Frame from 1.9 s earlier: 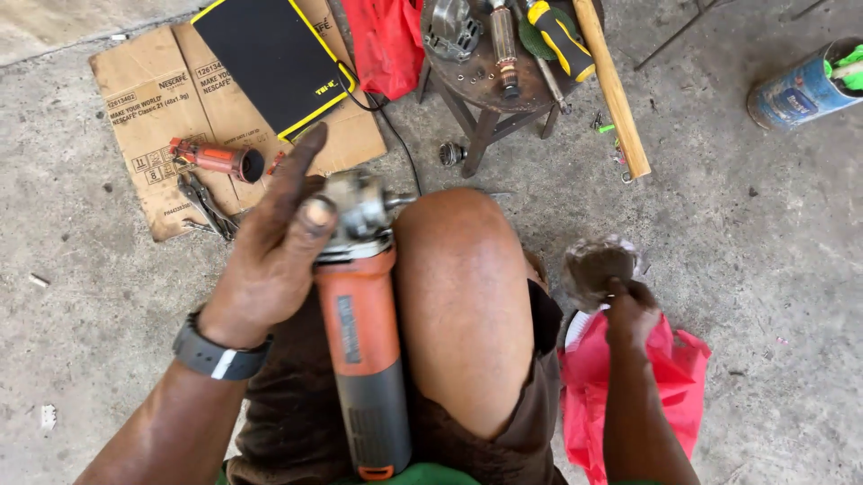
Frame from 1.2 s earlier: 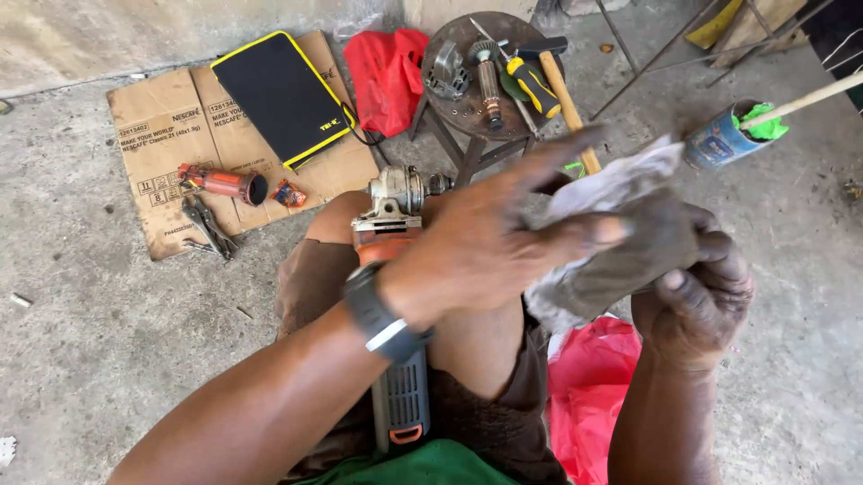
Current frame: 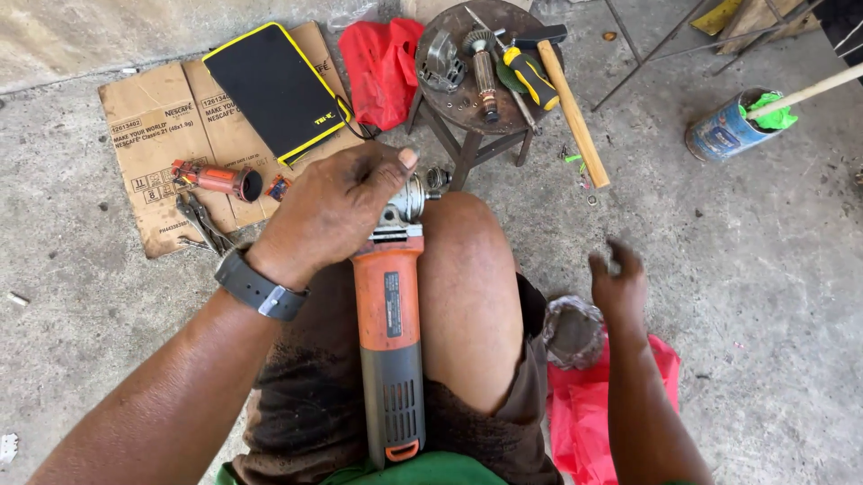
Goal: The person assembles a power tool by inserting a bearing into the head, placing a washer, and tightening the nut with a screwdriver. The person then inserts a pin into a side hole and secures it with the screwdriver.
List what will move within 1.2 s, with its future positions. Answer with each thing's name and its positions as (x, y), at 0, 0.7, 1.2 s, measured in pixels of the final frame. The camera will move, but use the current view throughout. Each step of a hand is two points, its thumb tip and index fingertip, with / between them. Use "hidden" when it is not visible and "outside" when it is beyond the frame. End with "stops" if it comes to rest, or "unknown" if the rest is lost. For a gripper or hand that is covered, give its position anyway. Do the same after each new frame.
orange angle grinder: (390, 310) (316, 260) (216, 305)
yellow and black screwdriver: (519, 65) (507, 43) (627, 184)
left hand: (409, 156)/(399, 188) (325, 178)/(360, 154) (265, 244)/(282, 201)
right hand: (593, 256)/(607, 240) (546, 75)/(550, 73) (698, 205)/(700, 214)

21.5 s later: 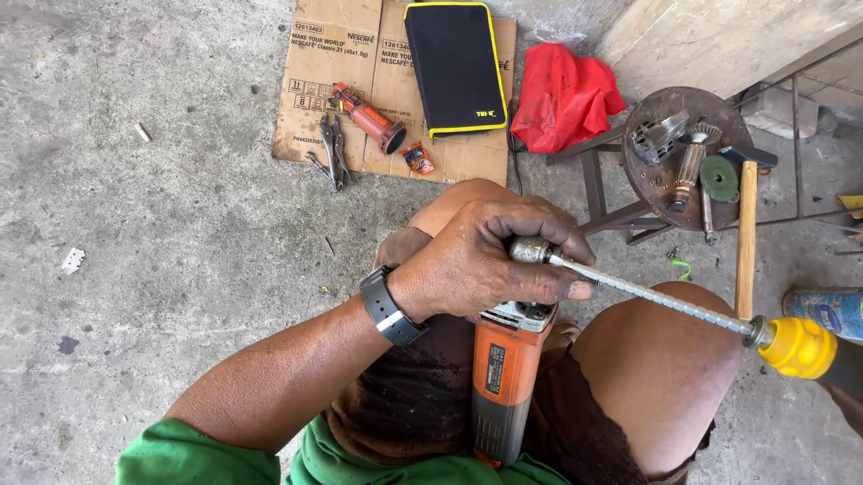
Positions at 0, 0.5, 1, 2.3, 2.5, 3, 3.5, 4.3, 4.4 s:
orange angle grinder: (507, 357) (505, 361) (529, 351) (600, 273) (596, 279) (576, 300) (569, 315) (562, 333) (548, 339)
yellow and black screwdriver: hidden (779, 340) (834, 199) (743, 172) stops
small metal pin screw: hidden hidden hidden hidden hidden hidden hidden (659, 243) (602, 252)
left hand: (581, 293)/(588, 264) (581, 295)/(586, 270) (564, 313)/(582, 225) (587, 271)/(589, 229) (582, 279)/(587, 232) (571, 293)/(578, 219) (557, 295)/(563, 226) (566, 306)/(574, 229) (556, 315)/(566, 226)

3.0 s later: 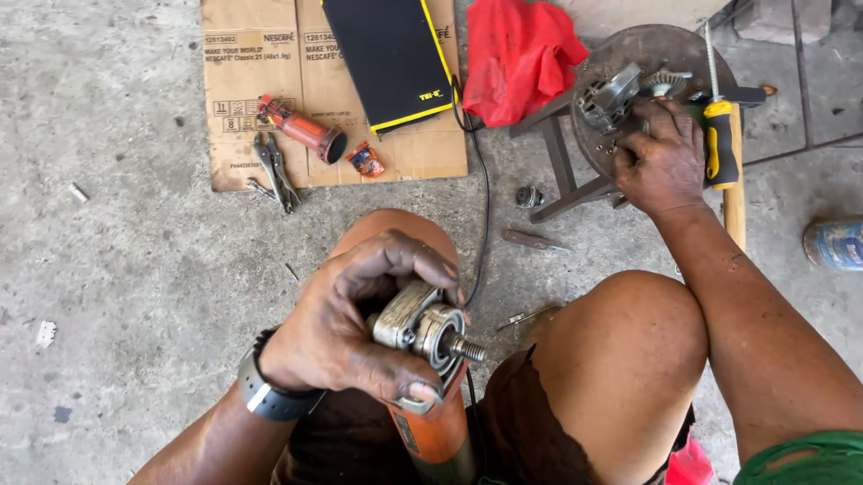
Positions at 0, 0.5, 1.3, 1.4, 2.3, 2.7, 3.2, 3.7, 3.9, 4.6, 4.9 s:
orange angle grinder: (431, 404) (429, 420) (387, 480) outside (366, 472) outside (354, 484) (368, 471) (364, 473) (370, 465) (374, 465)
small metal pin screw: hidden hidden (522, 322) (453, 342) (401, 329) (397, 327) (392, 326) (404, 319) (413, 317) (421, 315) (433, 301)
left hand: (424, 398)/(441, 285) (410, 399)/(427, 294) (388, 444)/(405, 326) (375, 459)/(394, 323) (365, 438)/(392, 282) (284, 421)/(390, 287) (298, 412)/(387, 294) (367, 402)/(392, 295) (366, 403)/(388, 294) (381, 412)/(399, 289) (388, 414)/(403, 288)
right hand: (624, 151)/(619, 142) (621, 153)/(615, 145) (534, 334)/(528, 308) (473, 357)/(469, 330) (416, 332)/(406, 315) (411, 329)/(402, 312) (405, 327)/(395, 310) (414, 317)/(410, 310) (423, 314)/(425, 313) (430, 316)/(434, 322) (440, 299)/(435, 312)

